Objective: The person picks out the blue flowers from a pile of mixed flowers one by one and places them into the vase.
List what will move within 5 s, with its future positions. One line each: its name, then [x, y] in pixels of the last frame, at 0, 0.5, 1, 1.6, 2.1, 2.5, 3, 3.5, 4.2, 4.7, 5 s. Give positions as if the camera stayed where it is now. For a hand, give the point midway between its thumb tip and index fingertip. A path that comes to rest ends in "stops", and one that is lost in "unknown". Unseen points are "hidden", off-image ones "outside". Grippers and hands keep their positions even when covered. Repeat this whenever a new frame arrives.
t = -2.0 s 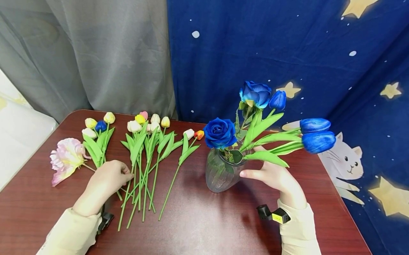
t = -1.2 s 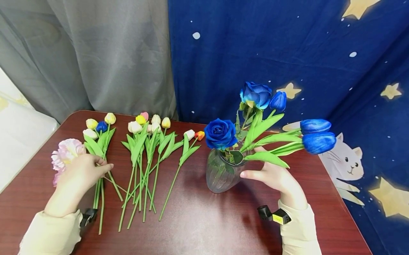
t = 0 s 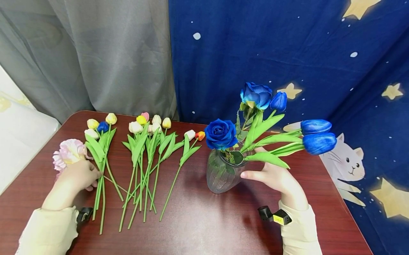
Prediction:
blue tulip: [102, 152] [102, 152] [102, 151] [104, 143] [114, 136] [120, 131] [139, 128] [151, 129] [168, 136] [182, 141] [199, 149]
right hand: [239, 162] [240, 162] [240, 162] [239, 162] [239, 162] [240, 162] [242, 163] [248, 167] [237, 190] [224, 182] [217, 180]

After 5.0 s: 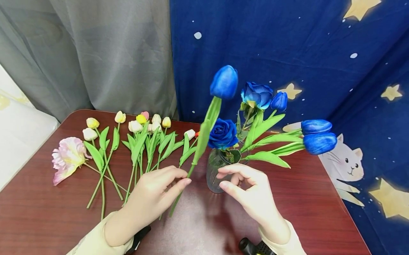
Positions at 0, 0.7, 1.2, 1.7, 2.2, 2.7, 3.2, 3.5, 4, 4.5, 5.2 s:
blue tulip: [200, 148] [221, 160] [224, 162] [237, 157] [261, 151] [294, 146] [329, 151] [342, 149] [329, 148] [293, 144] [267, 141]
left hand: [185, 182] [201, 193] [204, 194] [204, 183] [203, 168] [210, 166] stops
right hand: [217, 179] [207, 184] [208, 185] [217, 178] [236, 173] [258, 167] [288, 160] [300, 155] [288, 152] [260, 152] [247, 155]

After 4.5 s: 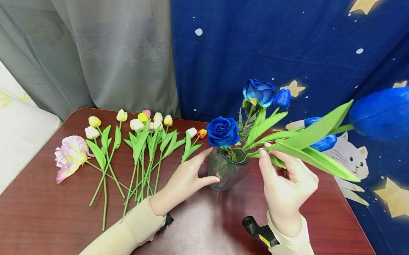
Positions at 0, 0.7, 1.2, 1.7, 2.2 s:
blue tulip: [296, 142] [269, 139] [254, 150] [247, 144] [235, 153]
right hand: [262, 151] [249, 154] [247, 155] [242, 158] [239, 158]

